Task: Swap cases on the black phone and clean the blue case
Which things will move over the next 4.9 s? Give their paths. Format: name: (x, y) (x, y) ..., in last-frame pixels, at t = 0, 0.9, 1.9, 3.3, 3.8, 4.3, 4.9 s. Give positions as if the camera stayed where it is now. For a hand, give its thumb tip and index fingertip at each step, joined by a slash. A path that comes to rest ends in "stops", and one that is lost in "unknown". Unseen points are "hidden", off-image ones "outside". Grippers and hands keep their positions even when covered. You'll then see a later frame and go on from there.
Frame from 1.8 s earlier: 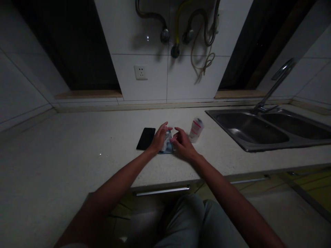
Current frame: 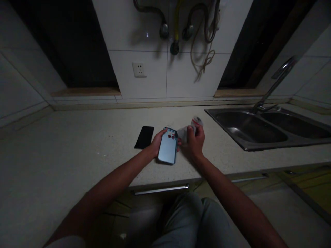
white tissue wipe: hidden (164, 138) (171, 135) (173, 142) (179, 143) (180, 137) (167, 131)
blue cartoon phone case: (168, 147) (166, 142) (168, 149) (163, 143) (169, 146) (169, 148) (173, 152)
left hand: (168, 129)/(178, 134) (159, 127)/(173, 133) (166, 130)/(174, 136) (156, 127)/(168, 130) (172, 131)/(173, 133) (170, 135)/(171, 134) (165, 128)/(175, 131)

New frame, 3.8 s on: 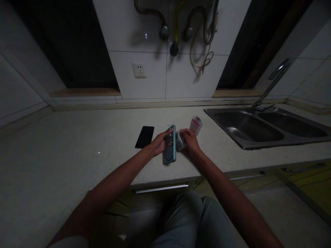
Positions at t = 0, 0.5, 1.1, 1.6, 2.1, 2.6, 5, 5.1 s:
white tissue wipe: (179, 142) (180, 136) (168, 131) (162, 157) (177, 143) hidden hidden hidden
blue cartoon phone case: (170, 145) (170, 147) (173, 151) (167, 143) (165, 147) (159, 149) (149, 139) (152, 137)
left hand: (172, 131)/(173, 133) (170, 134)/(171, 133) (165, 128)/(175, 130) (159, 126)/(170, 129) (161, 127)/(174, 131) (163, 126)/(174, 129) unknown
right hand: (180, 131)/(180, 133) (185, 129)/(183, 131) (170, 143)/(162, 136) (171, 161)/(161, 160) (180, 154)/(172, 148) (171, 136)/(164, 130) (171, 136)/(170, 140) (170, 138)/(170, 140)

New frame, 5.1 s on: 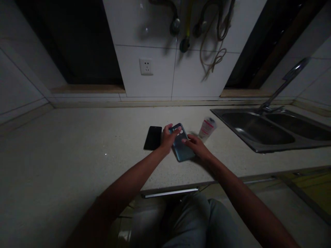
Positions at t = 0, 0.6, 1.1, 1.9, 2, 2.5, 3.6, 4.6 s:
white tissue wipe: hidden hidden hidden (189, 122) (176, 119) (170, 140) (178, 146) hidden
blue cartoon phone case: (182, 143) (183, 144) (191, 154) stops
black phone with white back: (153, 138) (156, 138) (161, 139) (176, 141) (175, 141) (172, 137) (177, 140) (180, 146)
right hand: (182, 140)/(181, 141) (187, 141)/(187, 142) (187, 141)/(187, 138) (190, 125)/(191, 116) (181, 124)/(176, 118) (169, 156)/(163, 145) (176, 171)/(173, 150) (171, 138)/(167, 129)

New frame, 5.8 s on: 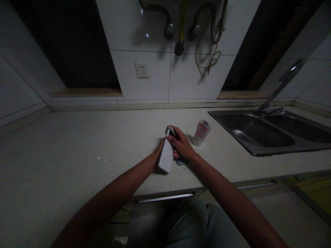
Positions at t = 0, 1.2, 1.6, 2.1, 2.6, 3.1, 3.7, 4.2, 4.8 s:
white tissue wipe: (169, 130) (163, 140) (173, 130) (172, 132) (165, 137) (162, 148) (160, 147) (166, 139) (175, 135)
black phone with white back: (167, 152) (166, 143) (168, 144) (168, 144) (168, 145) (161, 139) (160, 139) (164, 138) (164, 134)
left hand: (174, 135)/(178, 139) (160, 128)/(171, 128) (162, 129)/(173, 130) (160, 129)/(172, 130) (162, 129)/(171, 130) (152, 128)/(164, 127) (150, 129)/(162, 127) (150, 125)/(160, 128) (159, 125)/(166, 123)
right hand: (168, 136)/(167, 125) (165, 146)/(158, 143) (173, 133)/(170, 132) (170, 137)/(168, 137) (166, 142)/(162, 140) (167, 154)/(164, 151) (161, 154)/(159, 152) (168, 143)/(166, 140) (173, 133)/(176, 137)

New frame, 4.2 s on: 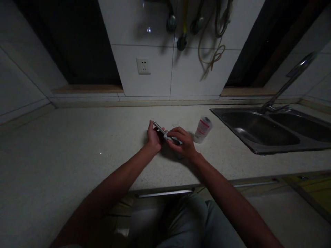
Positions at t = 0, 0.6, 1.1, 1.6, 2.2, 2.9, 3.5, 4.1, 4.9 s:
white tissue wipe: (166, 136) (175, 131) (176, 130) (176, 128) (176, 126) hidden hidden hidden (182, 131)
blue cartoon phone case: (182, 151) (182, 151) (182, 151) (182, 151) (182, 151) (182, 151) (181, 145) (179, 143) (176, 140)
black phone with white back: (164, 134) (164, 131) (168, 133) (172, 134) (172, 134) (167, 134) (170, 142) stops
left hand: (150, 121)/(160, 125) (159, 122)/(166, 119) (165, 122)/(175, 123) (169, 129)/(168, 128) (169, 128)/(167, 129) (163, 127)/(161, 131) (166, 133)/(165, 135) stops
right hand: (168, 139)/(166, 136) (174, 130)/(176, 133) (174, 129)/(175, 133) (177, 127)/(178, 132) (176, 130)/(173, 126) (183, 128)/(179, 126) (185, 133)/(180, 124) (177, 136)/(179, 133) (176, 137)/(177, 137)

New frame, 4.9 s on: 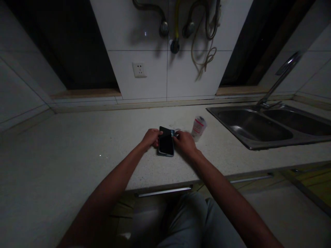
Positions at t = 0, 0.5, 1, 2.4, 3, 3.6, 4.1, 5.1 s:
blue cartoon phone case: (171, 139) (172, 138) (173, 139) (168, 149) (169, 149) (169, 150) (164, 144) (167, 140)
black phone with white back: (166, 141) (166, 140) (165, 140) (167, 138) (167, 139) (167, 141) (163, 136) (167, 134)
left hand: (162, 133)/(161, 136) (163, 131)/(163, 137) (161, 132)/(163, 135) (162, 132)/(160, 132) (165, 127)/(158, 126) (164, 127)/(163, 129) (158, 124)/(156, 126) (167, 138)/(166, 138)
right hand: (173, 137)/(174, 137) (174, 138)/(173, 139) (174, 139)/(173, 139) (169, 134)/(172, 135) (168, 135)/(173, 132) (167, 136)/(172, 134) (166, 141)/(168, 136) (168, 138)/(168, 138)

